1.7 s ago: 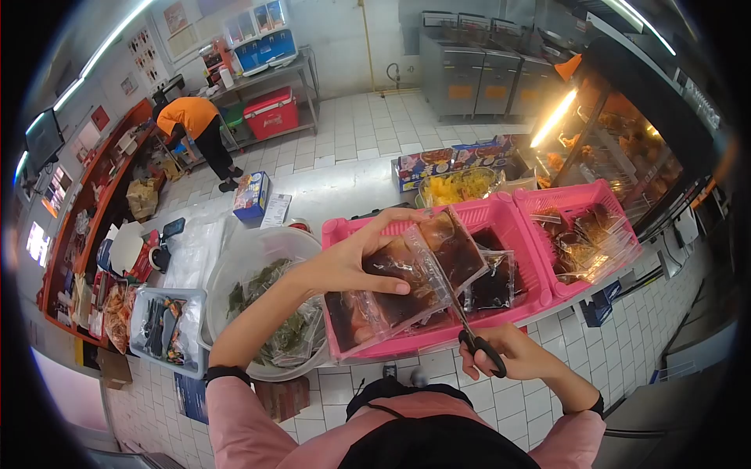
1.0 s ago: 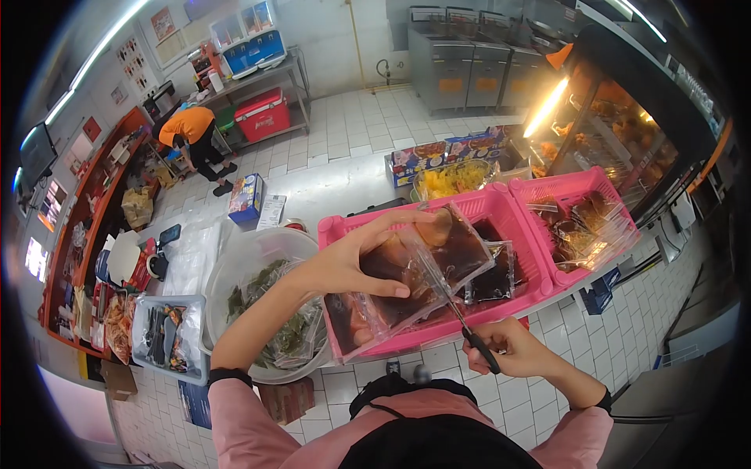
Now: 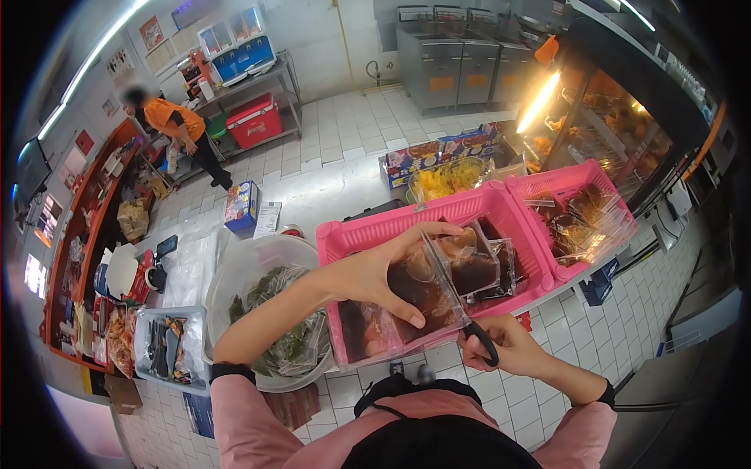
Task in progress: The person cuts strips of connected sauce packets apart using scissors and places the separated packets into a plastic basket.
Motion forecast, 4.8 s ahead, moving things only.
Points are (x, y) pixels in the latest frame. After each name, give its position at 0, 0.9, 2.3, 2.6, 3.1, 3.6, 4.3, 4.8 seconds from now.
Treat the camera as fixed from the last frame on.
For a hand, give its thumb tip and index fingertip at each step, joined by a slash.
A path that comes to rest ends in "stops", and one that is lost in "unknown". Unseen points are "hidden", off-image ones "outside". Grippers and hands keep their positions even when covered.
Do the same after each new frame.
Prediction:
black-handled scissors: (464, 317) (497, 235) (458, 333) (456, 331) (455, 325) (449, 316) (482, 270) (503, 257)
strip of dark sauce packets: (405, 293) (392, 299) (391, 290) (388, 296) (384, 304) (389, 304) (403, 304) (387, 273)
left hand: (422, 327)/(457, 232) (438, 297)/(446, 189) (407, 309)/(402, 218) (411, 320)/(414, 224) (411, 305)/(421, 236) (415, 310)/(425, 253) (404, 317)/(415, 227) (370, 250)/(377, 223)
right hand: (465, 339)/(468, 356) (461, 276)/(482, 268) (470, 363)/(474, 369) (463, 362)/(465, 366) (460, 354)/(465, 360) (446, 344)/(452, 353) (449, 278)/(460, 277) (478, 287)/(479, 287)

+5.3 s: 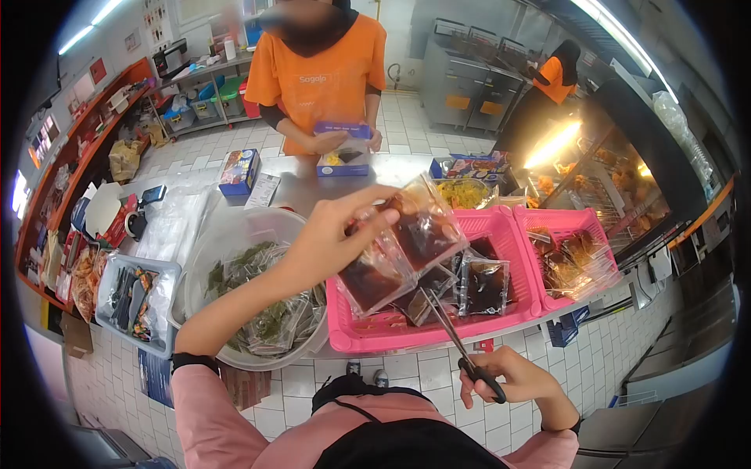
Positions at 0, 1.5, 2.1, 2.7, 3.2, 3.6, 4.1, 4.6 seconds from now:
black-handled scissors: (462, 353) (465, 336) (418, 350) (433, 345) (519, 318) (566, 326) (433, 374) (350, 434)
strip of dark sauce packets: (399, 246) (424, 274) (381, 283) (380, 291) (400, 260) (383, 273) stops
strip of dark sauce packets: hidden hidden hidden hidden hidden hidden (210, 304) (211, 288)
left hand: (393, 219)/(396, 201) (427, 278)/(438, 217) (398, 280)/(383, 251) (422, 297)/(402, 265) (422, 253)/(382, 197) (106, 355)/(74, 316) (199, 322)/(196, 322) (227, 306)/(209, 293)
right hand: (470, 389)/(471, 388) (475, 371)/(462, 376) (432, 389)/(406, 384) (451, 376)/(419, 384) (542, 345)/(491, 363) (571, 349)/(540, 352) (432, 394)/(412, 388) (346, 456)/(340, 430)

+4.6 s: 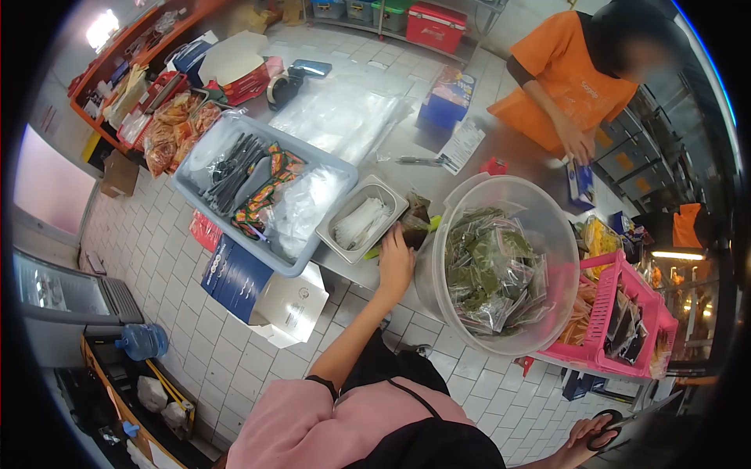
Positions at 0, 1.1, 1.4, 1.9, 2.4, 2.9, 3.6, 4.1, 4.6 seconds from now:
black-handled scissors: (622, 422) (599, 423) (598, 415) (595, 390) (643, 390) (603, 415) (608, 404) (619, 401) (626, 394)
strip of dark sauce packets: (413, 225) (435, 160) (397, 289) (539, 437) (609, 409) (605, 379) (606, 375) (616, 375) (632, 381)
left hand: (413, 249)/(399, 226) (416, 119)/(425, 117) (334, 155)/(431, 136) (488, 439)/(496, 423) (576, 425)/(574, 398) (587, 382)/(583, 371) (592, 373)/(583, 369) (605, 372)/(593, 370) (623, 374)/(612, 378)
right hand: (615, 435)/(601, 421) (590, 441)/(569, 432) (588, 440)/(565, 423) (573, 412)/(573, 399) (624, 398)/(630, 387) (602, 433)/(595, 429) (607, 420)/(602, 419) (617, 418)/(607, 419) (625, 409)/(614, 414)

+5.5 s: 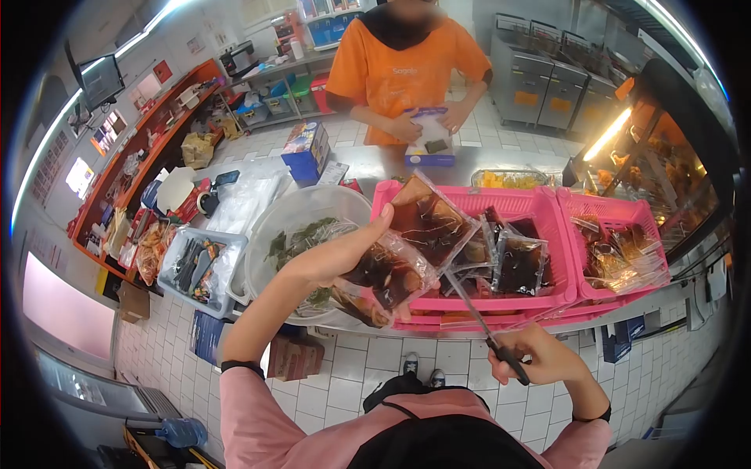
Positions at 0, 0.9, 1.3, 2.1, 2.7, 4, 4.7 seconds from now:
black-handled scissors: (488, 337) (492, 343) (474, 333) (477, 318) (470, 315) (514, 243) (549, 234)
strip of dark sauce packets: (405, 249) (394, 259) (408, 275) (404, 281) (412, 288) (426, 275) (423, 284)
left hand: (386, 207)/(396, 239) (374, 211)/(383, 235) (395, 230)/(404, 240) (391, 245)/(400, 243) (419, 284)/(416, 259) (437, 248)/(433, 240) (401, 266)/(399, 238)
right hand: (496, 365)/(501, 364) (497, 373)/(508, 363) (480, 361)/(486, 361) (489, 345)/(486, 353) (471, 340)/(476, 351) (468, 283)/(486, 273) (531, 260)/(520, 265)

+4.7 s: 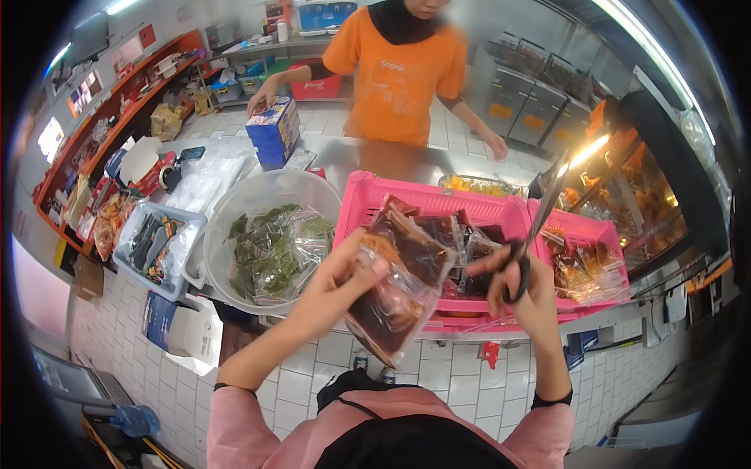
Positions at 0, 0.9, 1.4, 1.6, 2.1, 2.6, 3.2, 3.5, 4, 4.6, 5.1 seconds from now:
black-handled scissors: (528, 240) (450, 335) (447, 323) (451, 317) (453, 300) (478, 244) (530, 216) (477, 342) (464, 336) (468, 328) (453, 316)
strip of dark sauce packets: (397, 279) (395, 269) (403, 283) (404, 280) (409, 273) (400, 272) (399, 263) (371, 254) (397, 277) (397, 273) (387, 227)
left hand: (377, 259)/(374, 230) (396, 307)/(391, 228) (416, 322)/(425, 237) (422, 312)/(435, 246) (428, 304)/(431, 273) (439, 270)/(435, 252) (392, 271)/(383, 202) (371, 286)/(360, 180) (402, 311)/(398, 208) (402, 311)/(409, 215) (365, 219)/(394, 190)
right hand: (509, 264)/(496, 268) (454, 367)/(461, 368) (451, 356)/(454, 359) (465, 350)/(459, 352) (451, 327)/(460, 337) (460, 283)/(468, 278) (512, 238)/(506, 255) (485, 379)/(485, 369) (464, 368)/(473, 360) (473, 360)/(476, 360) (481, 354)/(453, 359)

